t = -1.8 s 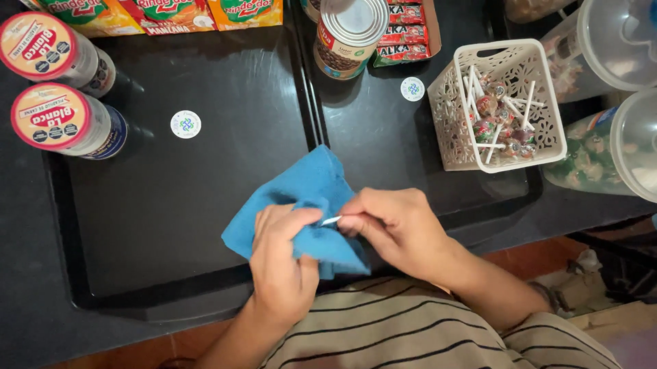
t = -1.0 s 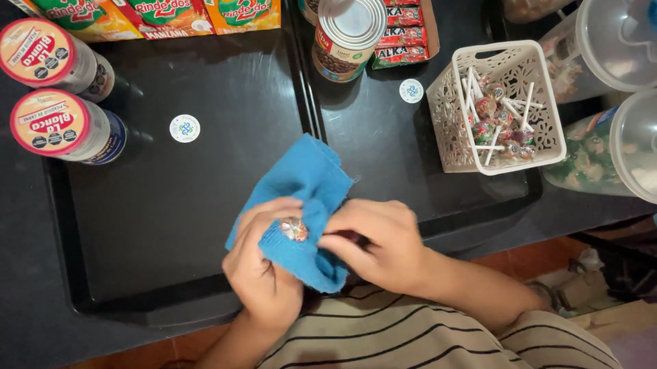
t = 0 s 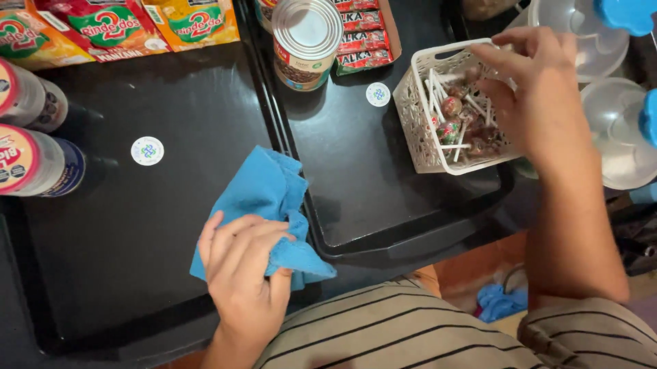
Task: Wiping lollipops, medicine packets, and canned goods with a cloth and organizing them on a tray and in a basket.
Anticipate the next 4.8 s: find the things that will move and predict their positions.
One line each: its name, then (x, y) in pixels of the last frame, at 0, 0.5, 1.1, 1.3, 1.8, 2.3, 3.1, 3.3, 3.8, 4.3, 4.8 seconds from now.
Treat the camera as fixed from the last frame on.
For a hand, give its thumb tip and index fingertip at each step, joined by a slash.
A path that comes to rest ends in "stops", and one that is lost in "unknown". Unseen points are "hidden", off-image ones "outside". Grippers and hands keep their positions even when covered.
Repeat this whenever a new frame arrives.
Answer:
blue cloth: (262, 200) (262, 200) (262, 205) (266, 207) (261, 197) (253, 195) (257, 195) (262, 198) (157, 157) (164, 152) (140, 149)
white plastic basket of lollipops: (457, 111) (457, 111) (457, 111) (457, 111) (468, 103) (477, 49) (435, 6) (430, 14) (444, 5) (461, 20) (461, 20)
green ALKA display box: (366, 36) (366, 36) (366, 36) (366, 36) (366, 36) (366, 36) (366, 36) (366, 36) (366, 36) (366, 36) (377, 72)
red ALKA candy pack: (362, 59) (362, 59) (362, 59) (362, 59) (362, 59) (362, 59) (362, 59) (362, 59) (362, 59) (362, 59) (383, 118)
red ALKA candy pack: (362, 40) (362, 40) (362, 40) (362, 40) (362, 40) (362, 40) (362, 40) (362, 40) (362, 40) (362, 40) (381, 98)
red ALKA candy pack: (361, 21) (361, 21) (361, 21) (361, 21) (361, 21) (361, 21) (361, 21) (361, 21) (361, 21) (361, 21) (377, 78)
red ALKA candy pack: hidden hidden hidden hidden hidden outside outside outside outside outside (368, 42)
red ALKA candy pack: hidden hidden hidden hidden outside outside outside outside outside outside (372, 60)
left hand: (288, 254)/(291, 245) (288, 268)/(293, 245) (262, 247)/(293, 225) (255, 236)/(245, 200) (309, 262)/(300, 218) (297, 250)/(290, 225) (293, 249)/(294, 226) (280, 246)/(291, 227) (199, 209)/(189, 183) (215, 234)/(198, 169) (252, 211)/(266, 171)
right hand: (490, 78)/(474, 46) (480, 96)/(465, 98) (485, 98)/(462, 79) (469, 113)/(465, 88) (452, 164)/(471, 158) (457, 105)/(491, 94) (424, 47)/(447, 7) (446, 37)/(448, 6) (451, 40)/(465, 9) (425, 55)/(425, 43) (407, 132)/(415, 123)

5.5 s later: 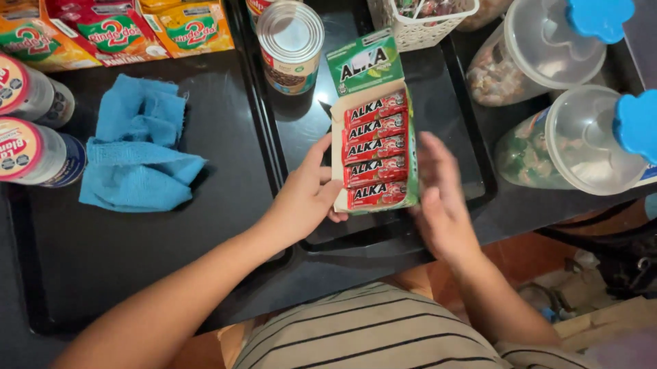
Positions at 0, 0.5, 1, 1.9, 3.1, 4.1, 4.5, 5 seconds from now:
blue cloth: (139, 147) (139, 147) (139, 147) (139, 147) (139, 147) (371, 131) (296, 142) (340, 97)
green ALKA display box: (374, 138) (337, 138) (371, 121) (374, 115) (249, 150) (221, 217) (242, 156) (320, 188)
red ALKA candy pack: (378, 194) (381, 184) (385, 170) hidden hidden hidden hidden hidden
red ALKA candy pack: (377, 170) (378, 158) (379, 141) hidden hidden hidden hidden hidden
red ALKA candy pack: (376, 108) (341, 115) (300, 124) (330, 112) hidden hidden hidden hidden
red ALKA candy pack: (377, 128) (348, 145) (314, 165) hidden hidden hidden hidden hidden
green ALKA candy pack: hidden hidden (316, 147) (331, 138) hidden hidden hidden hidden
left hand: (339, 182)/(333, 136) (296, 182)/(293, 183) (304, 183)/(316, 159) (332, 157)/(331, 118) (329, 212)/(326, 168) (278, 239)/(254, 193) (315, 188)/(291, 150) (361, 262)/(362, 137)
right hand: (434, 192)/(426, 135) (320, 203)/(347, 124) (431, 151)/(391, 111) (397, 160)/(409, 103) (314, 268)/(313, 146) (434, 139)/(441, 153) (353, 243)/(321, 147) (371, 162)/(378, 84)

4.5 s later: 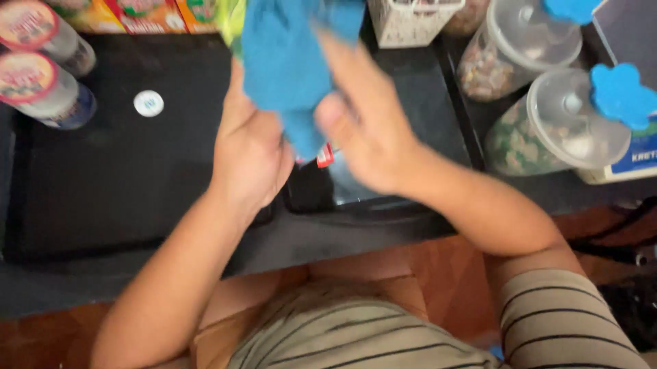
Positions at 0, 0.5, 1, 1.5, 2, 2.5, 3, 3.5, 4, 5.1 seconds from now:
blue cloth: (289, 62) (336, 31) (347, 42) (299, 75) (333, 161) (301, 86) (328, 57) (298, 60) (319, 102) (451, 108)
green ALKA display box: (234, 26) (297, 55) (297, 48) (318, 145) (324, 62) (262, 59) (303, 67) (286, 7) (282, 16) (389, 92)
left hand: (301, 89)/(282, 44) (335, 127)/(350, 58) (319, 164)/(350, 81) (308, 158)/(332, 82) (310, 85)/(271, 13) (243, 51)/(291, 58) (291, 76)/(323, 46) (228, 40)/(307, 52) (249, 50)/(314, 55) (354, 148)/(344, 136)
right hand: (329, 110)/(307, 32) (354, 58)/outside (358, 68)/outside (309, 120)/(279, 46) (357, 34)/(317, 33) (296, 111)/(275, 93) (321, 53)/(329, 33) (293, 113)/(302, 98) (297, 132)/(310, 106) (434, 88)/(460, 80)

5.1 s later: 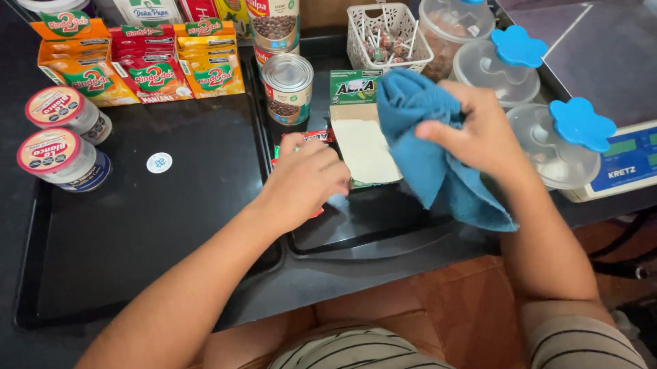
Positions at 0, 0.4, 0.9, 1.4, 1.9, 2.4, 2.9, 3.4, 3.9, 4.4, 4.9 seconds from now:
blue cloth: (431, 149) (354, 187) (379, 189) (459, 185) (462, 208) (443, 173) (364, 164) (361, 186) (368, 215) (456, 124) (432, 183)
red ALKA candy pack: hidden (322, 153) (315, 135) (372, 95) (385, 125) (378, 121) stops
red ALKA candy pack: hidden (314, 200) (314, 200) (314, 200) (314, 200) (314, 200) (331, 126) (375, 141) (327, 163) (359, 125) (372, 138)
left hand: (349, 190)/(339, 180) (332, 158)/(321, 164) (320, 141)/(313, 137) (360, 98)/(354, 106) (364, 122)/(367, 126) (291, 205)/(311, 181) (325, 149)/(322, 159) (331, 166)/(340, 164) (349, 160)/(337, 157) (363, 126)/(367, 118) (353, 127)/(354, 128)
right hand: (412, 135)/(434, 126) (326, 184)/(306, 130) (350, 166)/(350, 151) (419, 149)/(417, 134) (403, 189)/(401, 185) (420, 131)/(407, 115) (393, 129)/(379, 83) (363, 156)/(362, 147) (345, 184)/(371, 184) (486, 74)/(486, 70) (426, 147)/(420, 134)

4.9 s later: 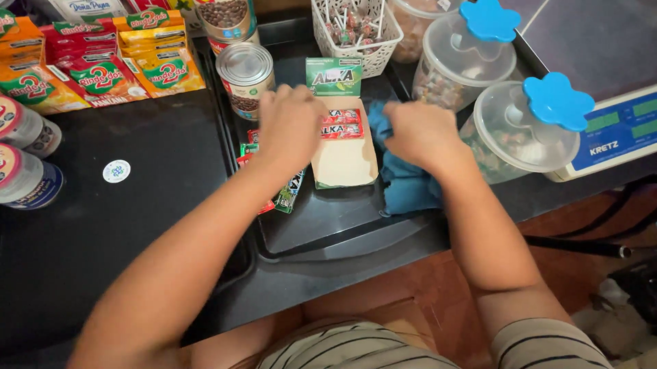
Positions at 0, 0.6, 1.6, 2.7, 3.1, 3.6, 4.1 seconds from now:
blue cloth: (406, 174) (389, 155) (356, 118) (400, 92) (386, 131) (384, 137) (392, 125)
red ALKA candy pack: (265, 203) (258, 183) (319, 140) (340, 157) (344, 146) (344, 142) (336, 147)
red ALKA candy pack: (254, 135) (254, 135) (254, 135) (254, 135) (254, 135) (254, 135) (288, 133)
left hand: (319, 120)/(320, 122) (246, 167)/(247, 160) (314, 157)/(292, 145) (314, 155)/(320, 142) (328, 156)/(322, 155) (327, 160)/(325, 146) (276, 158)/(280, 131)
right hand: (397, 137)/(391, 123) (361, 111)/(377, 94) (352, 125)/(355, 120) (387, 81)/(397, 67) (375, 124)/(382, 101) (372, 132)/(381, 108) (370, 110)/(398, 98)

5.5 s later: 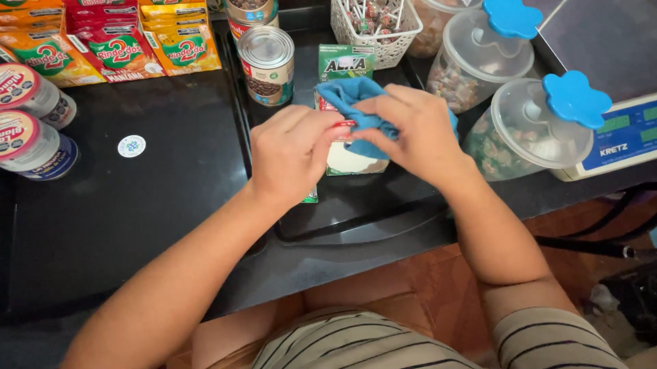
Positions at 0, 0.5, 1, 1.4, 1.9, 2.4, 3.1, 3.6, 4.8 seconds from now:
blue cloth: (361, 111) (365, 108) (364, 113) (424, 82) (398, 120) (398, 126) (389, 85) (342, 104) (422, 83)
red ALKA candy pack: (342, 125) (347, 110) (333, 131) (342, 120) (373, 136) (356, 147) stops
red ALKA candy pack: (311, 147) (311, 147) (311, 147) (311, 147) (311, 147) (311, 147) (321, 84) hidden (372, 157)
left hand: (343, 125)/(344, 120) (345, 131)/(342, 115) (360, 130)/(348, 129) (338, 124)/(334, 116) (349, 150)/(348, 154) (299, 128)/(302, 117) (311, 124)/(334, 94) (334, 127)/(338, 92) (351, 156)/(351, 166)
right hand: (353, 135)/(356, 109) (355, 124)/(358, 78) (350, 133)/(346, 107) (413, 72)/(421, 41) (390, 114)/(388, 84) (394, 118)/(391, 92) (392, 104)/(380, 57) (350, 128)/(326, 112) (423, 63)/(430, 39)

